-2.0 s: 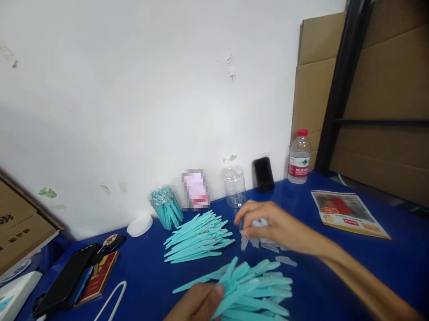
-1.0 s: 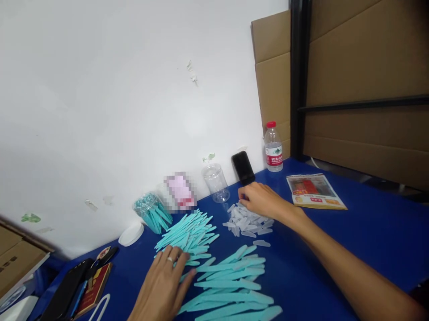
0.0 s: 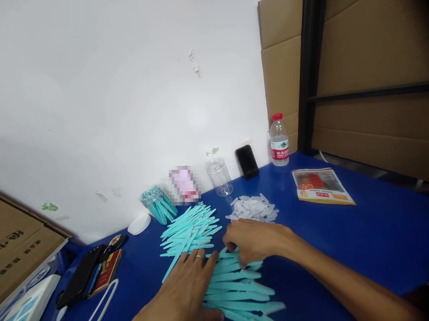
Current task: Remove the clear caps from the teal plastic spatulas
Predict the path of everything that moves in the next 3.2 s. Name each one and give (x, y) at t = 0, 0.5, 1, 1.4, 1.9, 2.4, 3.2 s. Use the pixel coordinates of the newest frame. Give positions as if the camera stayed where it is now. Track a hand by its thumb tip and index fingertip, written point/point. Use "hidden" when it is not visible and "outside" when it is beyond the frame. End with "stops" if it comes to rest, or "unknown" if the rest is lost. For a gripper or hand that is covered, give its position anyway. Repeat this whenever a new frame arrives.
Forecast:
bunch of teal spatulas: (231, 285) (240, 278) (239, 268) (235, 266) (237, 267) (225, 252) (202, 253)
left hand: (216, 320)/(217, 255) (217, 288)/(222, 261) (215, 290)/(220, 259) (213, 284)/(224, 257) (219, 297)/(226, 261) (217, 279)/(216, 249) (219, 252)/(220, 232)
right hand: (244, 268)/(233, 255) (236, 270)/(232, 262) unknown

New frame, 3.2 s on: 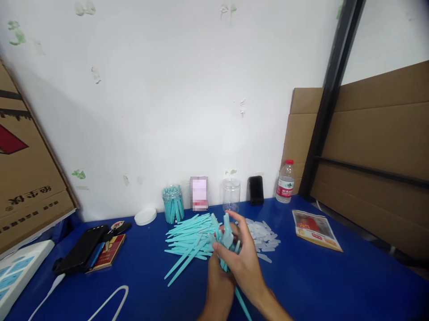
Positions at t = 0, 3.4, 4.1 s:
bunch of teal spatulas: (225, 248) (193, 231) (188, 210)
left hand: (238, 252)/(238, 236) (205, 231)/(200, 239) (208, 220)/(203, 229)
right hand: (216, 241)/(228, 213) (249, 214)/(252, 219) (253, 204)/(254, 212)

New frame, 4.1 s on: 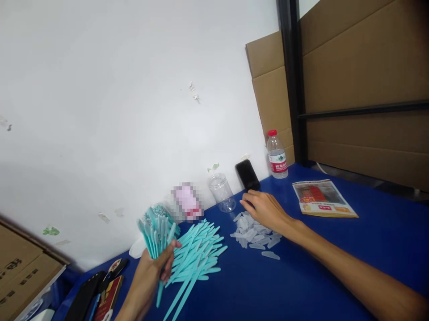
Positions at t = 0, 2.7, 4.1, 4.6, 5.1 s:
bunch of teal spatulas: (158, 243) (190, 261) (175, 253) (216, 266) (239, 279)
left hand: (186, 246)/(185, 258) (199, 261)/(202, 292) (193, 244)/(204, 249) (234, 273)/(232, 287) (254, 276)/(251, 296)
right hand: (242, 201)/(246, 209) (203, 229)/(202, 236) (215, 218)/(217, 224) (199, 235)/(195, 212) (204, 266)/(196, 256)

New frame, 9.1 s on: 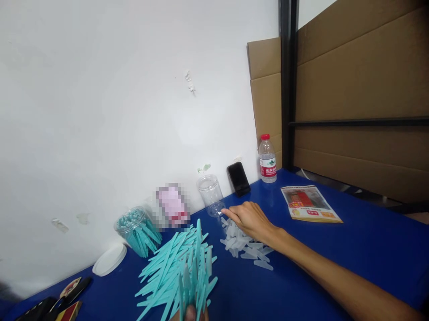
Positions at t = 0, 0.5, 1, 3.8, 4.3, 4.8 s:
bunch of teal spatulas: hidden hidden (167, 274) (182, 301) (188, 304) (194, 307)
right hand: (224, 211)/(236, 223) (204, 247)/(217, 263) (240, 210)/(244, 216) (198, 243)/(197, 248) (192, 290)/(202, 288) (242, 215)/(241, 219)

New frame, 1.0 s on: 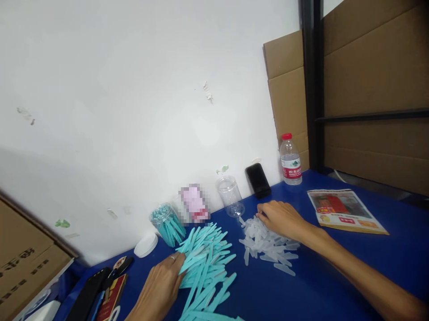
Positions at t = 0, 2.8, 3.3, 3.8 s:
bunch of teal spatulas: (192, 262) (205, 285) (210, 289) (216, 293)
left hand: (188, 268)/(190, 274) (214, 295)/(223, 320) unknown
right hand: (259, 212)/(264, 218) (218, 239)/(217, 243) (213, 276)/(222, 277) (262, 216)/(260, 221)

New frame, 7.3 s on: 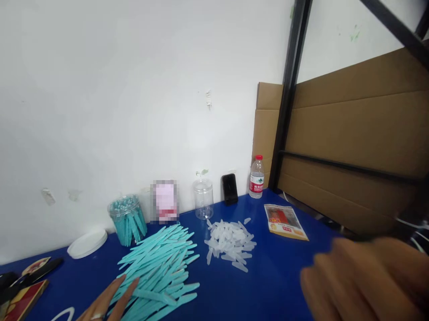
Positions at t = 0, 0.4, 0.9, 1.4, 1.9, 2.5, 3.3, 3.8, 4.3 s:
large bunch of teal spatulas: (156, 276) (161, 278) (162, 267) (158, 271) (154, 278) (135, 251) (153, 260) (164, 261) (167, 269)

